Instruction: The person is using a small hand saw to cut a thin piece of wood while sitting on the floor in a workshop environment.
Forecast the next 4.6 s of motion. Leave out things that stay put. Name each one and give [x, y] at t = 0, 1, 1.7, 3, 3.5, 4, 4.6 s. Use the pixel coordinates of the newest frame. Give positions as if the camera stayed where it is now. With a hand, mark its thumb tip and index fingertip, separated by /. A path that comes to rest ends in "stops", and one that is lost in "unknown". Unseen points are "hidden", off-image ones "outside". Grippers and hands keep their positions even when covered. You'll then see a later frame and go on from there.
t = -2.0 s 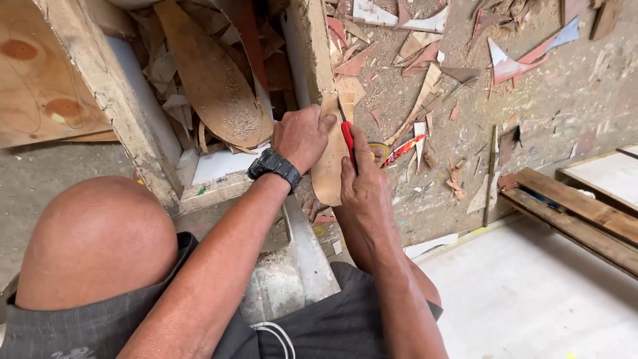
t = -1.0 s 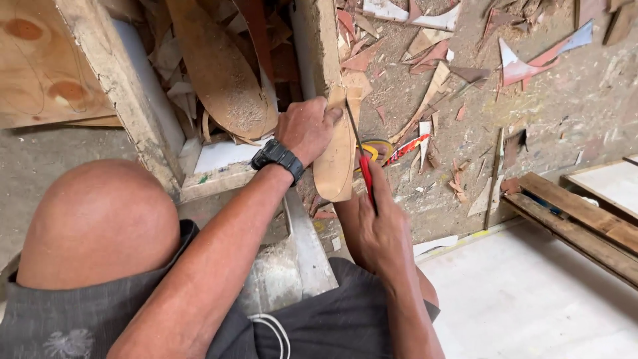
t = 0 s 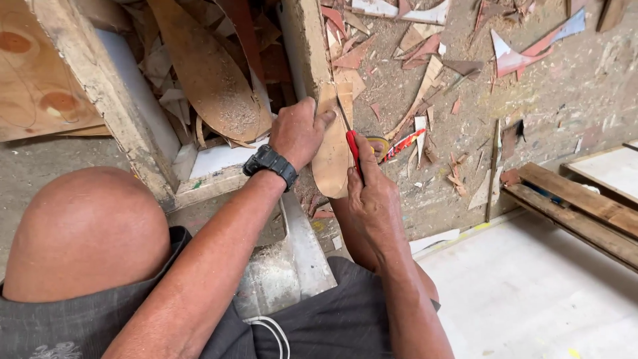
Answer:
small hand saw with red and black handle: [350, 135] [347, 117] [353, 125] [351, 127] [349, 151] [385, 146] [349, 128]
thin plywood piece with rounded end: [333, 141] [332, 141] [334, 141] [334, 132] [327, 151] [356, 142] [325, 131]
left hand: [329, 116]/[313, 126] [333, 117]/[316, 128] [333, 116]/[317, 127] [330, 110]/[309, 134] [311, 176]/[293, 171] [330, 158]/[314, 147] [303, 120]/[291, 120]
right hand: [352, 174]/[357, 136] [344, 151]/[349, 114] [354, 169]/[360, 129] [346, 164]/[355, 122] [341, 200]/[349, 159] [368, 187]/[381, 142] [349, 162]/[354, 117]

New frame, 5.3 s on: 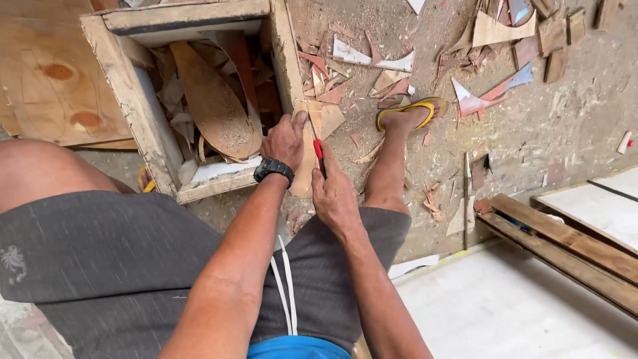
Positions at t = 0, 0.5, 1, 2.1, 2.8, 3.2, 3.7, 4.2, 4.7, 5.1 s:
small hand saw with red and black handle: [317, 143] [314, 139] [315, 127] [316, 135] [317, 142] [333, 193] [315, 141] [315, 138] [317, 130] [315, 143]
right hand: [317, 173]/[321, 142] [315, 171]/[319, 141] [318, 154]/[320, 125] [313, 166]/[319, 135] [320, 171]/[322, 139] [334, 223]/[336, 187] [316, 172]/[320, 140] [316, 170]/[318, 141] [314, 158]/[318, 126] [317, 174]/[321, 143]

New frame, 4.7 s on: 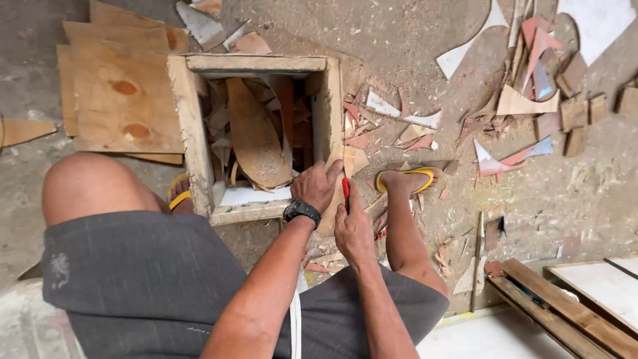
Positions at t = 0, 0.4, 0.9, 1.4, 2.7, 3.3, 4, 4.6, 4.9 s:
small hand saw with red and black handle: [345, 182] [342, 194] [341, 195] [343, 195] [344, 221] [349, 212] [344, 215] [346, 219] [342, 215]
thin plywood piece with rounded end: [336, 191] [331, 192] [331, 192] [330, 192] [329, 213] [332, 193] [328, 199] [329, 199] [327, 193]
left hand: [338, 158]/[324, 177] [333, 161]/[323, 181] [333, 162]/[323, 178] [334, 160]/[321, 178] [329, 201]/[313, 195] [323, 225]/[325, 180] [323, 233]/[319, 179] [323, 237]/[319, 177] [317, 226]/[317, 174]
right hand: [339, 209]/[346, 178] [340, 226]/[347, 194] [340, 227]/[347, 194] [340, 227]/[347, 196] [341, 251]/[343, 219] [345, 250]/[352, 217] [341, 248]/[346, 216] [341, 251]/[350, 220] [338, 248]/[345, 216]

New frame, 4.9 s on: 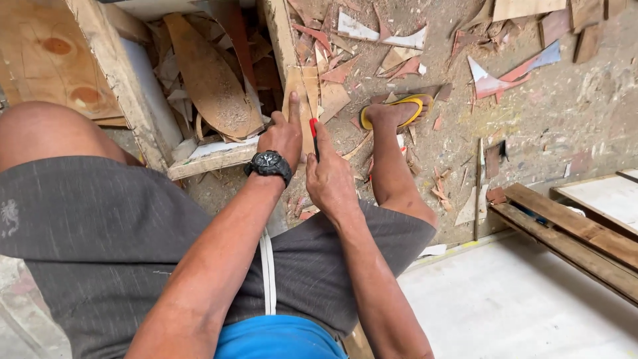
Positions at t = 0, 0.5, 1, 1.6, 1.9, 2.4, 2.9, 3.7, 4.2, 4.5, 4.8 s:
small hand saw with red and black handle: [312, 123] [314, 136] [320, 119] [325, 154] [315, 123] [322, 129] [319, 130] [333, 170] [316, 123] [336, 170] [320, 131]
left hand: [301, 153]/[289, 93] [306, 157]/[290, 90] [307, 157]/[290, 91] [305, 157]/[286, 91] [306, 153]/[289, 88] [306, 155]/[289, 89] [305, 158]/[290, 92] [308, 151]/[299, 85] stops
right hand: [312, 159]/[316, 125] [313, 171]/[321, 136] [323, 160]/[323, 127] [327, 189]/[328, 151] [318, 158]/[322, 121] [322, 168]/[323, 132] [320, 167]/[323, 131] [335, 211]/[336, 170] [322, 163]/[322, 128] [337, 203]/[338, 164] [324, 162]/[324, 127]

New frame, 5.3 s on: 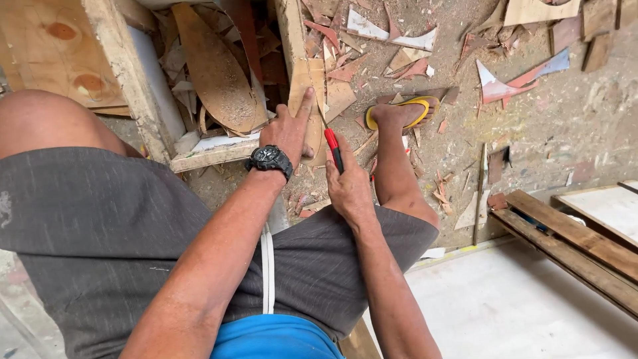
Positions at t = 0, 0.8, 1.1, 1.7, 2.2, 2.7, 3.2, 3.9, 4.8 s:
small hand saw with red and black handle: [329, 133] [324, 133] [339, 170] [326, 136] [323, 128] [329, 134] [338, 176] [328, 130] [343, 174]
left hand: [313, 153]/[307, 86] [314, 154]/[306, 86] [314, 153]/[308, 86] [314, 147]/[305, 86] [311, 134]/[306, 76] [313, 134]/[312, 74] [315, 135]/[309, 76] [320, 134]/[314, 75] [321, 135]/[315, 74]
right hand: [328, 163]/[336, 131] [324, 165]/[329, 131] [340, 206]/[344, 166] [324, 170]/[329, 136] [324, 169]/[329, 135] [330, 176]/[334, 139] [336, 213]/[342, 173] [324, 162]/[329, 129] [345, 210]/[350, 174]

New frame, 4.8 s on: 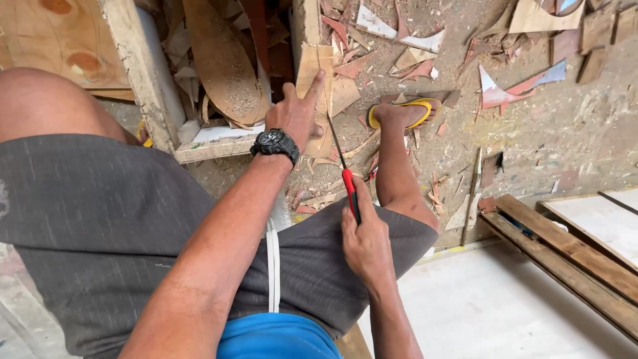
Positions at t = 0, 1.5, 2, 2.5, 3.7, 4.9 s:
small hand saw with red and black handle: [347, 174] [329, 128] [335, 141] [339, 158] [338, 152] [342, 163]
right hand: [348, 210]/[354, 173] [324, 161]/[329, 126] [332, 180]/[338, 144] [336, 199]/[341, 159] [337, 191]/[341, 154] [344, 199]/[352, 163]

